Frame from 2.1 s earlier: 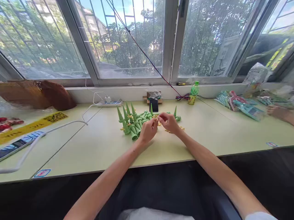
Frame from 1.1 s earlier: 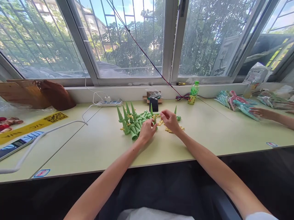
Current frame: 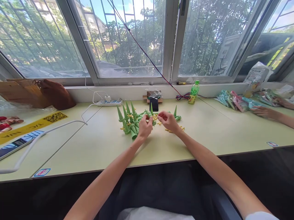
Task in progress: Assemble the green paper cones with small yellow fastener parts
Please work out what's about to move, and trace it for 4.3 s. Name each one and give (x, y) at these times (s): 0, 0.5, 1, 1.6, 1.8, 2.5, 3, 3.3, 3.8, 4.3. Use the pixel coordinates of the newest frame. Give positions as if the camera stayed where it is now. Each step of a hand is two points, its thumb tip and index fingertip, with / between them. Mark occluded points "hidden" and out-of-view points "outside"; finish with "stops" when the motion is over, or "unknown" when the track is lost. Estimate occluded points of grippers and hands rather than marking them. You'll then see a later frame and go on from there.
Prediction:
right hand: (157, 117)/(158, 118) (156, 119)/(155, 119) (156, 119)/(155, 119) (155, 119)/(157, 124) (156, 118)/(159, 125) (155, 119)/(159, 125) (155, 120)/(156, 122) (155, 119)/(157, 123) (155, 119)/(157, 124) (155, 120)/(156, 121)

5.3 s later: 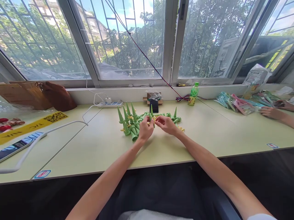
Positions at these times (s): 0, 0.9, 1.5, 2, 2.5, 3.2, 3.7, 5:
right hand: (155, 122)/(156, 123) (155, 122)/(157, 126) (155, 122)/(157, 126) (155, 122)/(157, 126) (155, 122)/(156, 126) (155, 122)/(158, 127) (155, 122)/(157, 127) (155, 122)/(160, 128)

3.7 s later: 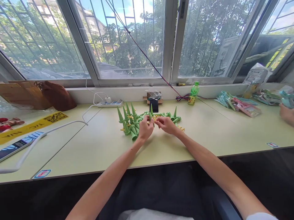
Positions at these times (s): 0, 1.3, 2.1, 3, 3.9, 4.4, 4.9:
right hand: (155, 121)/(157, 126) (155, 122)/(160, 127) (155, 123)/(157, 125) (155, 123)/(158, 126) (155, 123)/(159, 126) (155, 120)/(158, 125) (158, 116)/(159, 121)

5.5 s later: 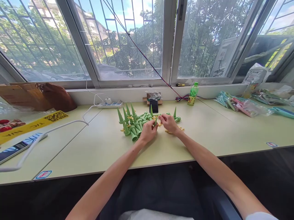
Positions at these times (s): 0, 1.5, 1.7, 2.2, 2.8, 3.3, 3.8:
green paper cone: (155, 123) (146, 128) stops
left hand: (158, 125)/(157, 128) (124, 115)/(123, 117) (124, 115)/(124, 116) (125, 115)/(124, 117) (124, 115)/(123, 117) (126, 118)/(124, 121) (124, 117)/(121, 118)

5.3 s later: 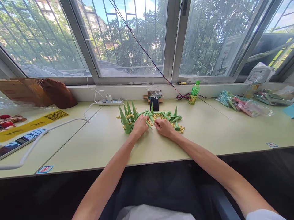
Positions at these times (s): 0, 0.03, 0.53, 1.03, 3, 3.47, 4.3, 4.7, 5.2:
green paper cone: (152, 109) (152, 109) (152, 109) (152, 109) (153, 116) stops
small yellow fastener: hidden hidden hidden hidden hidden (155, 112) (160, 119) (159, 123) (157, 122)
left hand: (144, 124)/(149, 121) (144, 125)/(149, 122) (145, 123)/(149, 122) (150, 115)/(149, 118) (156, 118)/(153, 122) (156, 118)/(153, 123) (160, 122)/(157, 127) (157, 118)/(154, 124) (156, 116)/(154, 122)
right hand: (156, 124)/(155, 126) (156, 124)/(155, 126) (155, 124)/(155, 127) (154, 125)/(154, 127) (150, 117)/(150, 115) (154, 117)/(151, 112) (162, 118)/(160, 119) (160, 124)/(158, 125) (159, 124)/(158, 125)

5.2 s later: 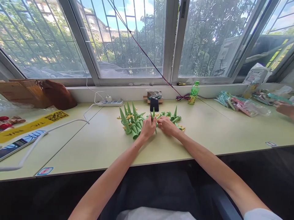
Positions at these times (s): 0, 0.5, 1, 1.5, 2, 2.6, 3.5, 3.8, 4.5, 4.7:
small yellow fastener: (158, 122) (157, 116) (158, 116) (158, 115) (158, 116) (158, 116) stops
right hand: (159, 124)/(158, 126) (158, 117)/(157, 116) (159, 116)/(158, 115) (159, 115)/(160, 117) (159, 116)/(160, 117) (159, 116)/(160, 117) (159, 117)/(159, 119) stops

